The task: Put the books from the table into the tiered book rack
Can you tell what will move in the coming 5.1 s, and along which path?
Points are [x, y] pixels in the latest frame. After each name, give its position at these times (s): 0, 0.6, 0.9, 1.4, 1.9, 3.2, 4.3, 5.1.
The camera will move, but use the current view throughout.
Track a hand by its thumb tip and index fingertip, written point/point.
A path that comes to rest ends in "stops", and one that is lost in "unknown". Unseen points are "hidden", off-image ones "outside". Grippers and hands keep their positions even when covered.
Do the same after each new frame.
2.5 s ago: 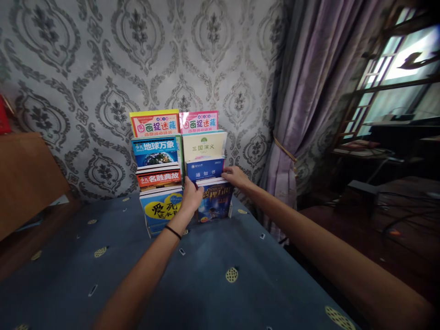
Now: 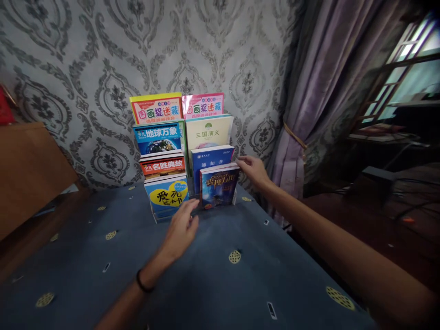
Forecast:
left hand: [197, 217]/[202, 202] [148, 171]/[149, 164] [148, 172]/[151, 168] [148, 174]/[149, 163] [148, 174]/[145, 156] [142, 157]/[146, 155] [144, 168]/[146, 156] [146, 177]/[148, 176]
right hand: [238, 162]/[235, 160] [179, 167]/[176, 163] [179, 162]/[179, 166] [175, 164]/[179, 161] [174, 159]/[180, 151] [176, 163]/[168, 151] [169, 160]/[165, 156] [171, 163]/[167, 152]

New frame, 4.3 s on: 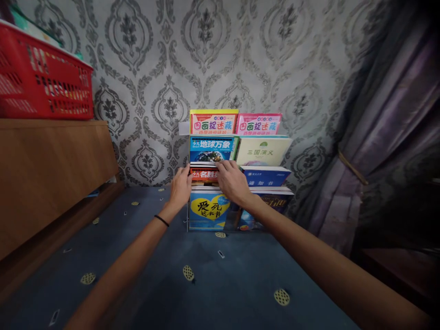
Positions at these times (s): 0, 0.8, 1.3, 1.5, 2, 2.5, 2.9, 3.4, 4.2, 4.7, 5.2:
left hand: [191, 174]/[192, 163] [189, 183]/[190, 182] [189, 183]/[191, 182] [189, 182]/[192, 181] [188, 184]/[189, 184] [181, 198]/[186, 189] [182, 203]/[190, 194] [183, 197]/[188, 180] [191, 174]/[192, 167] [190, 170]/[191, 170] [190, 170]/[191, 169]
right hand: [218, 171]/[211, 166] [219, 175]/[215, 162] [220, 189]/[225, 182] [219, 189]/[220, 187] [219, 188]/[219, 187] unknown

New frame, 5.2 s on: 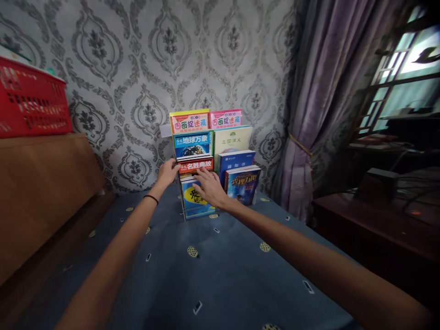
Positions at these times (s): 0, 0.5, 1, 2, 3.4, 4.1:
left hand: [179, 165]/[179, 165] [178, 164]/[178, 162] [181, 165]/[184, 159] [180, 165]/[182, 157] [187, 189]/[183, 186] [185, 186]/[185, 177]
right hand: [193, 184]/[192, 177] [206, 178]/[205, 167] [206, 176]/[203, 167] [211, 181]/[205, 171] [216, 184]/[214, 169] [213, 184]/[214, 170]

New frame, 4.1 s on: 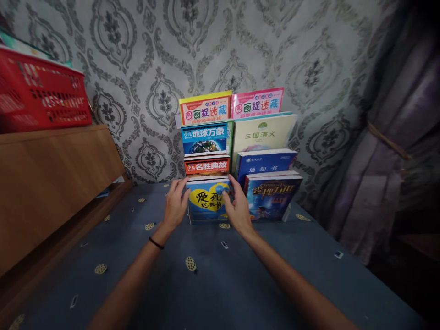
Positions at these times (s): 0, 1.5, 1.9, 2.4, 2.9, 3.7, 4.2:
left hand: [188, 189]/[190, 178] [189, 185]/[191, 180] [188, 192]/[186, 179] [189, 194]/[189, 190] [189, 199]/[189, 196] [190, 199]/[192, 199] [191, 199]/[193, 199]
right hand: [224, 191]/[227, 173] [224, 189]/[226, 187] [224, 189]/[225, 188] [224, 190]/[227, 187] [225, 206]/[228, 195] [229, 219]/[224, 207] [221, 210]/[227, 192]

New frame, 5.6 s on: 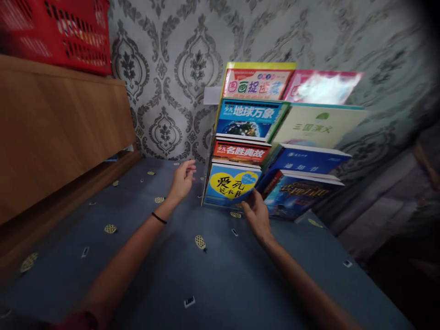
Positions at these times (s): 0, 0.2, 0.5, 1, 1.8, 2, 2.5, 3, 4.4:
left hand: [192, 173]/[197, 163] [191, 185]/[197, 178] [199, 197]/[204, 185] [206, 202]/[209, 180] [209, 199]/[208, 176] [209, 199]/[209, 176] [208, 198]/[209, 175] [208, 197]/[210, 175] [208, 190]/[209, 170]
right hand: [242, 201]/[247, 185] [243, 201]/[247, 186] [240, 204]/[245, 192] [241, 203]/[243, 194] [241, 200]/[243, 195] [241, 200]/[242, 198] [241, 200]/[243, 197] [240, 201]/[243, 196] [243, 196]/[252, 180]

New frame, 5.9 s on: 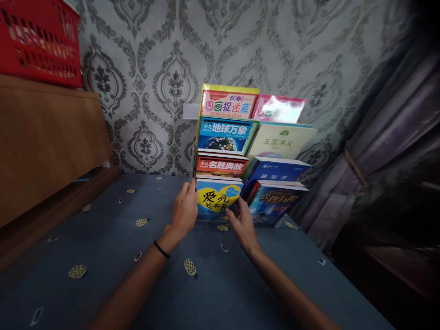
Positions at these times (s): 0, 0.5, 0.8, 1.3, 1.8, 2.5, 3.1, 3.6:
left hand: [195, 191]/[199, 179] [177, 179]/[180, 172] [183, 183]/[189, 172] [193, 167]/[195, 155] [200, 162]/[198, 149] [201, 163]/[200, 150] [208, 148]/[202, 136] [206, 125]/[201, 113]

